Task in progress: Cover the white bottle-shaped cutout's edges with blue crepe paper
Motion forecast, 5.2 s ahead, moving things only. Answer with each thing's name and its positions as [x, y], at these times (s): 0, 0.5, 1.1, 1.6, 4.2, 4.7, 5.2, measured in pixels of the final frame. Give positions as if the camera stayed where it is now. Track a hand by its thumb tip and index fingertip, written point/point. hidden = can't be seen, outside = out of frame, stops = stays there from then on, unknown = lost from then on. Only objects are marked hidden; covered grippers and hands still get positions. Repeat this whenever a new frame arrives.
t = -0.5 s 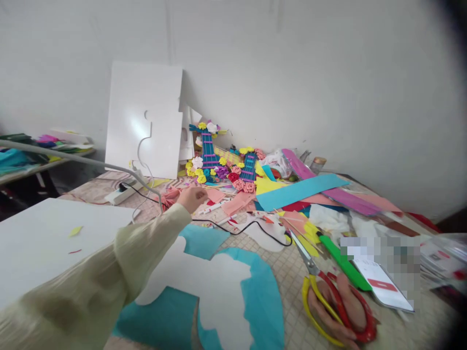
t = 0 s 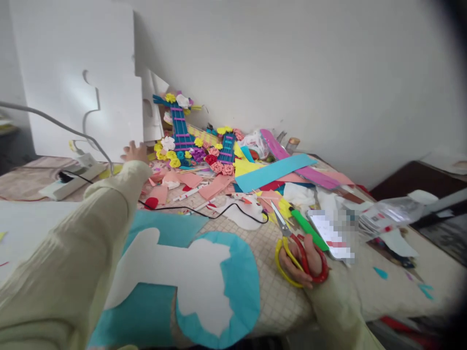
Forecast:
white bottle-shaped cutout with blue crepe paper: [180, 267] [183, 276] [182, 279] [182, 280] [212, 291] [227, 276] [194, 288]
scissors with red and yellow handles: [290, 242] [292, 254] [297, 256] [296, 255] [311, 332] stops
left hand: [151, 157]/[144, 147] [208, 242]/[216, 239] [201, 249]/[215, 244] [201, 250]/[216, 244] outside/[193, 334] [176, 296]/[185, 266] [151, 303]/[167, 271]
right hand: [306, 240]/[299, 278] [317, 244]/[294, 282] [321, 247]/[290, 280] [320, 249]/[287, 277] outside/[306, 317] outside/[273, 322] [270, 278]/[258, 265]

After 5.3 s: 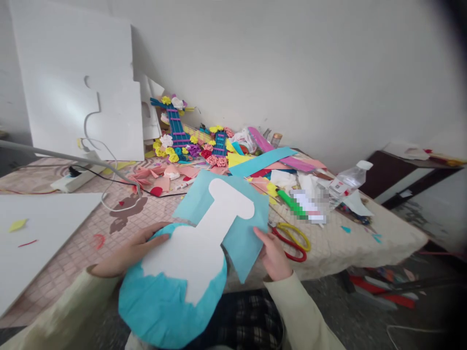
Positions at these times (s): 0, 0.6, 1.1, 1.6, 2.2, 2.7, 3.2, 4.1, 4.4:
white bottle-shaped cutout with blue crepe paper: [201, 239] [188, 244] [182, 243] [179, 246] [164, 246] stops
scissors with red and yellow handles: [280, 233] [280, 233] [280, 232] [285, 240] hidden hidden [227, 300] [221, 294] [220, 293]
left hand: [173, 240]/[179, 225] [165, 227]/[168, 224] [141, 239]/[145, 223] [187, 305]/[197, 288] [171, 295]/[178, 307] [191, 285]/[201, 296] [191, 291]/[197, 309] [207, 281]/[213, 301] [211, 276]/[214, 301]
right hand: [256, 228]/[250, 225] [244, 253]/[242, 262] [287, 246]/[286, 243] [292, 248]/[293, 241] unknown

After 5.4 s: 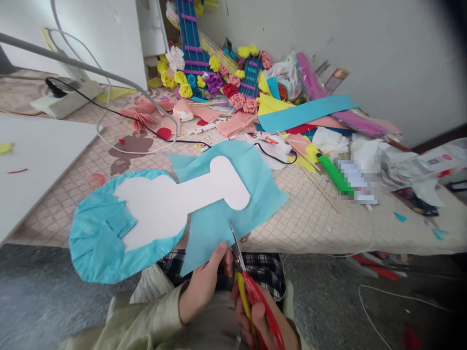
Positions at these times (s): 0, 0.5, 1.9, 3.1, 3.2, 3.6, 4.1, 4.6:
scissors with red and yellow handles: [244, 276] [244, 273] [242, 269] [242, 266] [241, 266] [242, 264] [242, 260] [242, 258]
left hand: [225, 242]/[228, 267] [225, 241]/[226, 267] [225, 247]/[224, 277] [226, 251]/[226, 281] [226, 251]/[225, 281] [226, 252]/[226, 283] stops
right hand: [257, 306]/[230, 300] [256, 301]/[232, 299] [255, 291]/[232, 293] unknown

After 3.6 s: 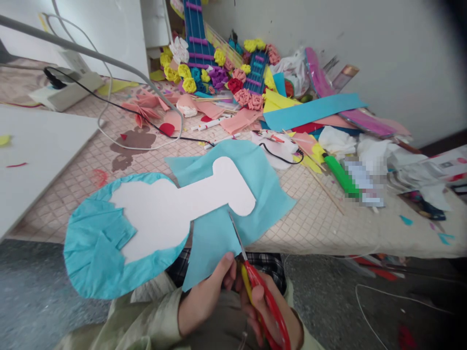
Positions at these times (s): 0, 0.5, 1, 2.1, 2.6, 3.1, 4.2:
scissors with red and yellow handles: [247, 266] [248, 262] [248, 261] [250, 260] [252, 261] [329, 250] [326, 216]
left hand: [230, 253]/[230, 284] [231, 253]/[230, 286] [232, 254]/[229, 287] [233, 254]/[230, 289] [232, 253]/[230, 285] [229, 250]/[226, 285] [206, 203]/[215, 223]
right hand: [255, 285]/[233, 288] [256, 282]/[239, 287] [254, 282]/[240, 285] [259, 269]/[240, 281] [262, 261]/[242, 287] [320, 269]/[309, 274] [211, 210]/[203, 194]

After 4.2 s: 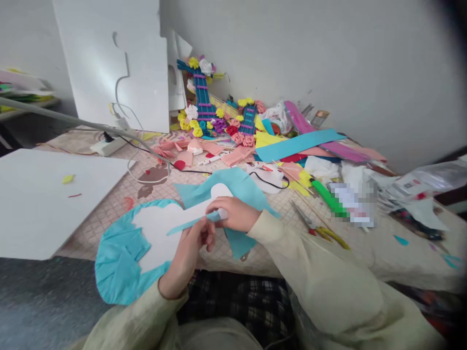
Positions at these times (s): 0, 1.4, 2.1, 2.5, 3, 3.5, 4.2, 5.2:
left hand: [207, 219]/[213, 236] [181, 257]/[198, 240] [181, 257]/[196, 240] [185, 253]/[197, 241] [184, 257]/[195, 234] [165, 277]/[178, 248] [165, 292]/[168, 252] [181, 294]/[190, 259]
right hand: [211, 227]/[205, 214] [205, 199]/[204, 197] [214, 223]/[204, 218] [220, 228]/[210, 219] [217, 284]/[207, 280] [215, 254]/[208, 250] [217, 215]/[207, 229] [229, 209]/[219, 219]

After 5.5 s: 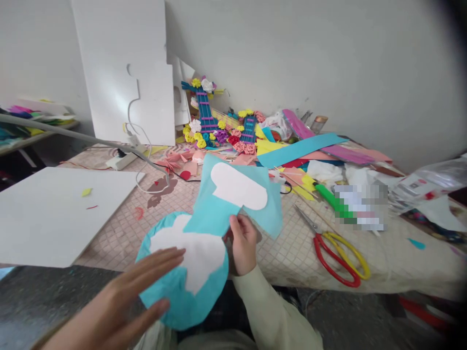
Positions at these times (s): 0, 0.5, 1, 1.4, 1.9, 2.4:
white bottle-shaped cutout with blue crepe paper: [204, 235] [213, 238] stops
left hand: [170, 291]/[183, 253] [214, 211]/[201, 212] [207, 219]/[198, 221] [208, 227]/[203, 228] stops
right hand: [233, 217]/[229, 224] [237, 214]/[234, 220] [234, 219]/[233, 215] [237, 223]/[237, 211] [233, 224]/[238, 201] [234, 224]/[235, 202]

